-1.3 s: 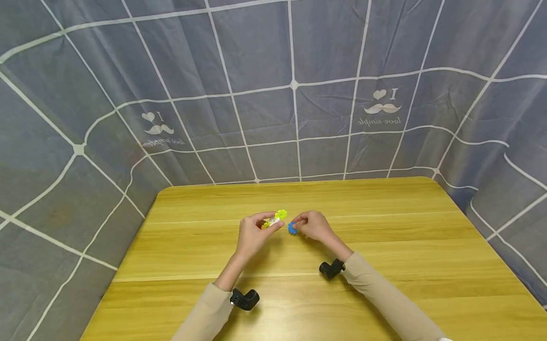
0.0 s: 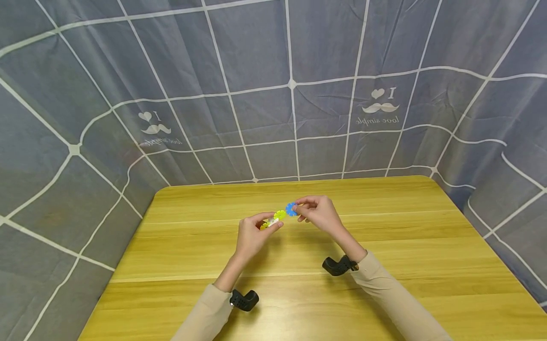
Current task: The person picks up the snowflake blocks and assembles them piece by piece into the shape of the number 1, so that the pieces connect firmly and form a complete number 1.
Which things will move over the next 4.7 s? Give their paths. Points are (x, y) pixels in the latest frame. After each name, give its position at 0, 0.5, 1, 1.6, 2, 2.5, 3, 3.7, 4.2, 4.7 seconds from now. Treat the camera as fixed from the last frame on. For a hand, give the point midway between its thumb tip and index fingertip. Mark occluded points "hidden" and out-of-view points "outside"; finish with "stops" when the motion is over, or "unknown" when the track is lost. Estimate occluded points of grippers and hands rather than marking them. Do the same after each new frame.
multicolored chain of snowflake blocks: (273, 222) (273, 222) (276, 222) (281, 225) (282, 224) (282, 222) (284, 223) (285, 222) (283, 215) (274, 235)
left hand: (277, 220) (278, 220) (281, 221) (285, 224) (286, 223) (288, 222) (286, 220) (285, 217) (285, 212) (283, 210)

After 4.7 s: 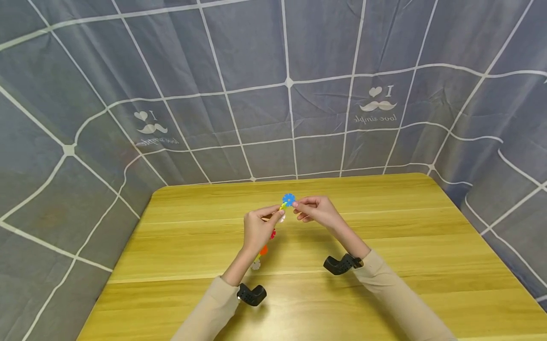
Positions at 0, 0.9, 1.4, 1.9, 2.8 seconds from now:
multicolored chain of snowflake blocks: (273, 234) (286, 235) (290, 232) (293, 233) (294, 233)
left hand: (281, 209) (282, 226) (284, 231) (287, 233) (289, 235)

